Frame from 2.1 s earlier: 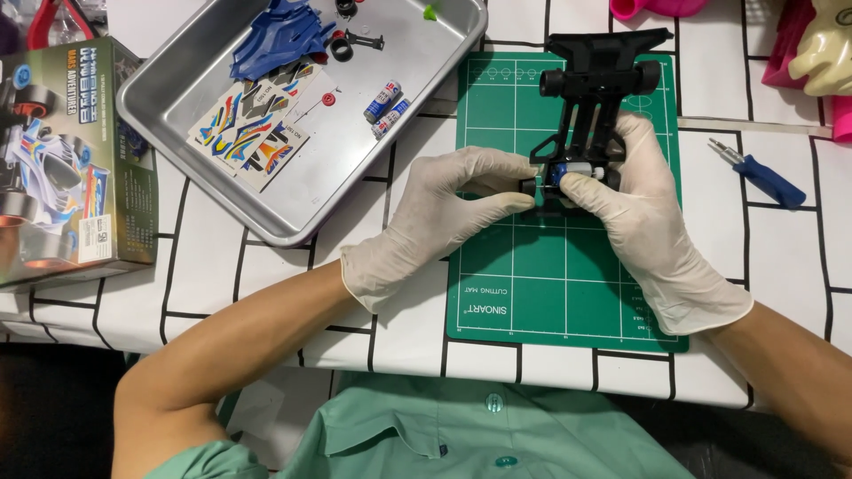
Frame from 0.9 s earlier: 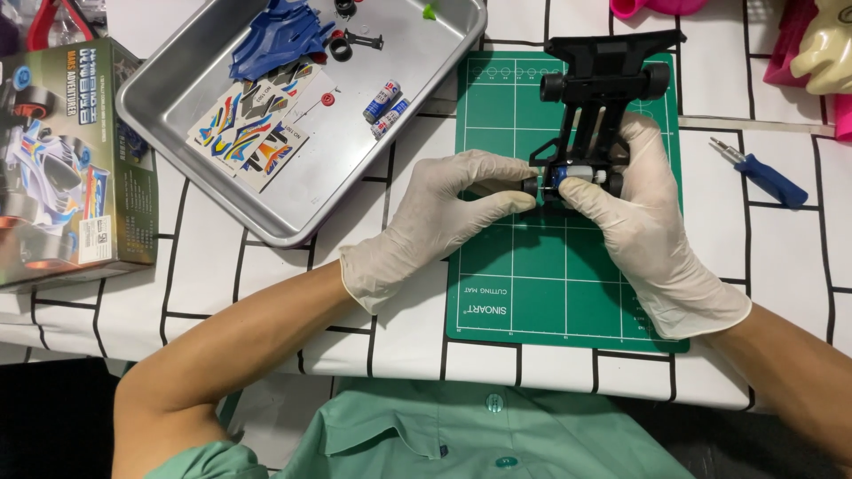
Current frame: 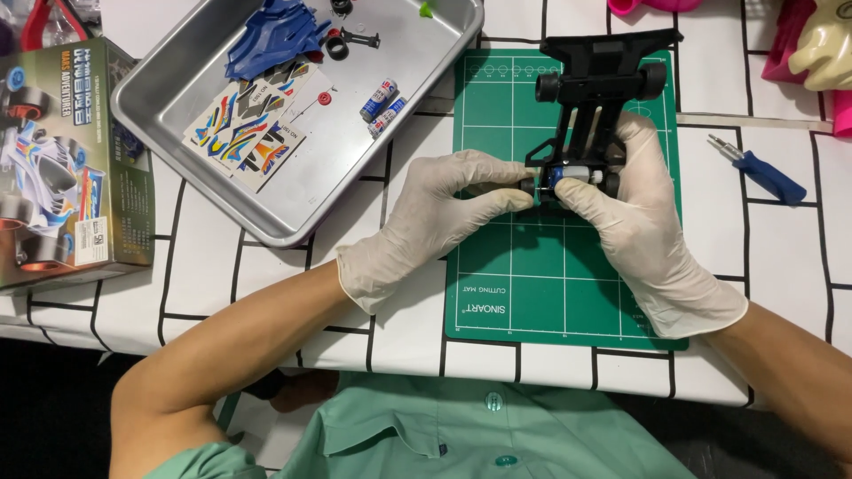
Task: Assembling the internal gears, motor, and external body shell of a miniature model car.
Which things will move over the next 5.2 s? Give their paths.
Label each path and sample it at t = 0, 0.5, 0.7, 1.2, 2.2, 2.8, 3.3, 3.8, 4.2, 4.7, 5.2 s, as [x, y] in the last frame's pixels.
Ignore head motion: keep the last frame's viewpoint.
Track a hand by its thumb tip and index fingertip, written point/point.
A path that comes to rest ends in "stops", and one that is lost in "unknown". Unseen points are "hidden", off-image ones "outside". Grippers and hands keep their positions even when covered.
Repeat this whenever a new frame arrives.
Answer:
black model car chassis: [590, 125] [585, 123] [582, 124] [583, 123] [576, 125] [576, 127] [575, 126] [565, 125] [561, 131] [551, 144] [548, 155]
left hand: [527, 209]/[531, 171] [529, 211]/[534, 170] [529, 216]/[532, 172] [529, 211]/[529, 174] [528, 217]/[527, 178] [527, 214]/[527, 178] [527, 219]/[527, 178] [526, 202]/[520, 177] [521, 197]/[516, 176] stops
right hand: [561, 183]/[589, 118] [560, 179]/[584, 120] [560, 180]/[581, 122] [559, 180]/[583, 119] [555, 181]/[575, 123] [552, 182]/[576, 122] [552, 184]/[574, 123] [584, 156]/[556, 112] [576, 180]/[558, 113] [578, 212]/[582, 121] [578, 220]/[567, 151]

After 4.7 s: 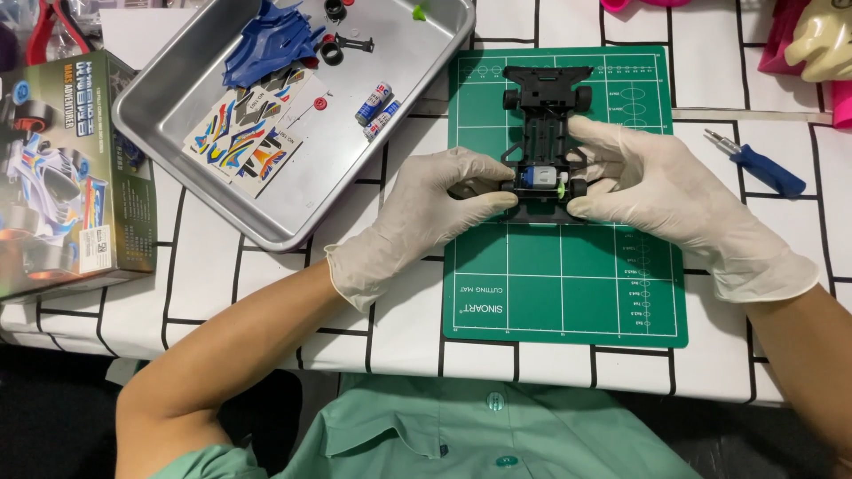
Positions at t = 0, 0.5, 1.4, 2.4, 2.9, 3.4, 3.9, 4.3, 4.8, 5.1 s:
black model car chassis: [546, 142] [543, 153] [540, 157] stops
black rubber tire: [332, 53] [332, 53] [332, 53] [332, 53] [332, 53] [332, 53] [379, 87] [418, 114] [467, 149] [471, 198]
left hand: [513, 204]/[511, 176] [510, 209]/[506, 177] [509, 209]/[511, 176] [505, 205]/[509, 173] [504, 211]/[510, 176] [500, 184]/[498, 161] [333, 72]/[337, 45] [323, 70]/[327, 71] [468, 163]/[463, 153] [477, 206]/[488, 188]
right hand: [573, 210]/[576, 118] [575, 218]/[561, 149] [579, 213]/[570, 166] [575, 214]/[568, 178] [573, 210]/[570, 180] [575, 213]/[574, 184] [574, 184]/[579, 162] [563, 196]/[571, 167] [552, 210]/[566, 164] [552, 210]/[565, 161]

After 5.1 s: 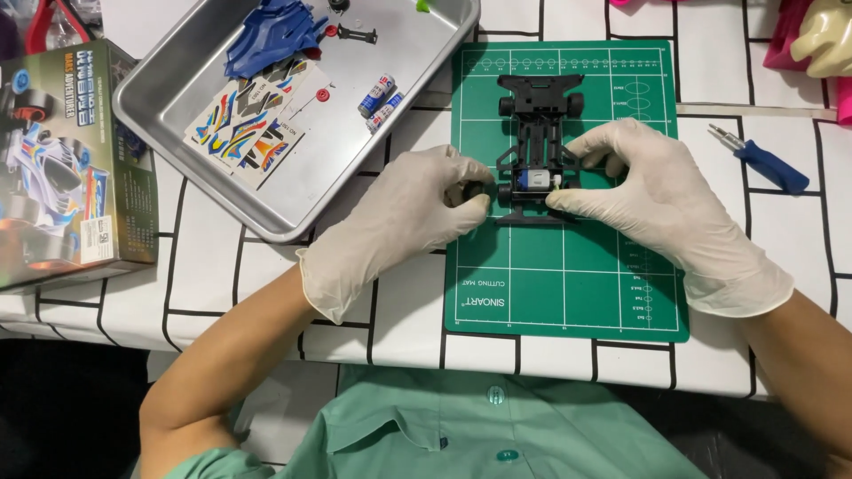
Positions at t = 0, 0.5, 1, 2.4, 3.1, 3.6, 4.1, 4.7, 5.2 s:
black model car chassis: [539, 149] [553, 128] [572, 119] [585, 121] [575, 117] [581, 117] [581, 121] [577, 119] [589, 119]
black rubber tire: [474, 192] [494, 189] [515, 190] [528, 187] [523, 187] stops
left hand: [479, 200]/[491, 182] [502, 202]/[510, 177] [522, 204]/[528, 174] [522, 205]/[525, 171] [519, 210]/[519, 173] [518, 200]/[518, 168] [521, 199]/[521, 153] [520, 208]/[520, 171] [524, 209]/[522, 167]
right hand: [554, 205]/[568, 156] [559, 191]/[576, 146] [546, 192]/[560, 138] [537, 195]/[568, 121] [530, 194]/[562, 124] [532, 191]/[572, 125] [530, 190]/[572, 125] [530, 189]/[566, 132] [533, 192]/[581, 132]

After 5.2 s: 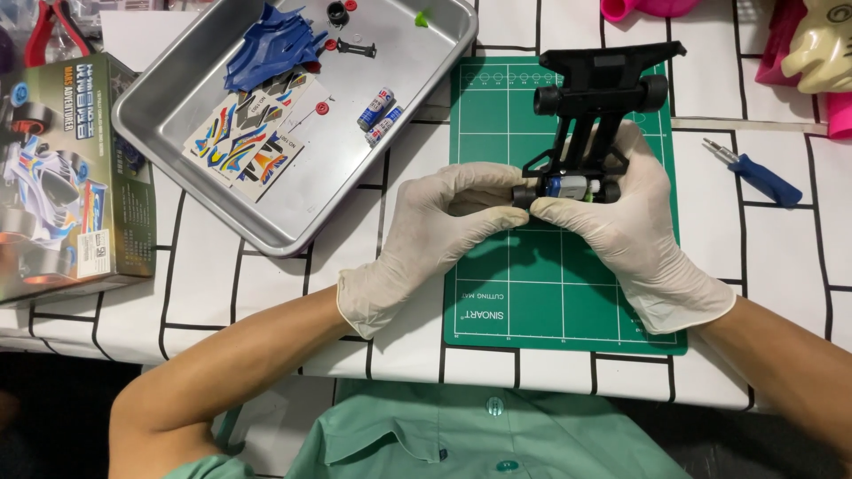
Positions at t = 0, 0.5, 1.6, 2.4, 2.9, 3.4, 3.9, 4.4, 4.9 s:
black model car chassis: [587, 133] [582, 140] [578, 138] [586, 134] [586, 114] [592, 94] [588, 100] [589, 102] [595, 99]
black rubber tire: [520, 197] [518, 200] [515, 197] [518, 190] [526, 177] [532, 163] [528, 169] stops
left hand: [524, 221]/[522, 180] [518, 225]/[513, 186] [516, 220]/[513, 186] [519, 213]/[520, 176] [519, 192]/[523, 161] [530, 181]/[528, 141] [527, 189]/[525, 153] [525, 195]/[519, 159] [520, 187]/[521, 149]
right hand: [532, 204]/[579, 145] [528, 209]/[575, 157] [525, 207]/[569, 148] [525, 203]/[573, 147] [533, 185]/[567, 123] [542, 167]/[575, 106] [535, 174]/[574, 109] [535, 176]/[569, 121] [534, 175]/[576, 114]

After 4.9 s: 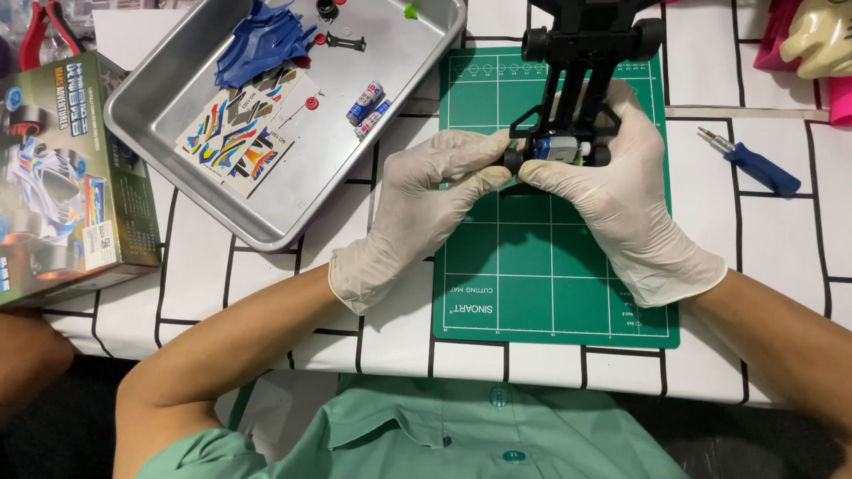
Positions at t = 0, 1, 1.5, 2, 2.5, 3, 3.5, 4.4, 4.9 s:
right hand: [518, 164]/[560, 102] [513, 169]/[559, 109] [513, 166]/[560, 105] [520, 163]/[567, 93] [515, 167]/[571, 101] [515, 166]/[573, 103] [512, 173]/[569, 116] [510, 168]/[573, 110] [521, 167]/[580, 101]

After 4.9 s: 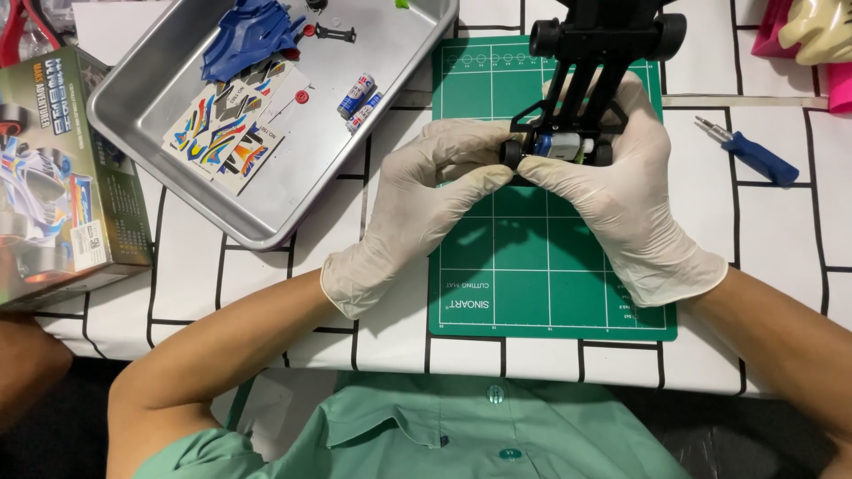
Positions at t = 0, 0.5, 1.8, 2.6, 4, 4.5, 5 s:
black model car chassis: [587, 80] [577, 86] [582, 85] [577, 83] [554, 95] [553, 100] [555, 103]
left hand: [508, 177]/[509, 141] [502, 181]/[497, 150] [504, 171]/[504, 131] [506, 178]/[504, 144] [504, 156]/[508, 143] [508, 173]/[509, 154] [509, 170]/[517, 139]
right hand: [518, 159]/[578, 91] [511, 168]/[569, 103] [518, 163]/[566, 95] [520, 167]/[570, 97] [567, 137]/[537, 112] [564, 138]/[532, 113] [568, 147]/[538, 120]

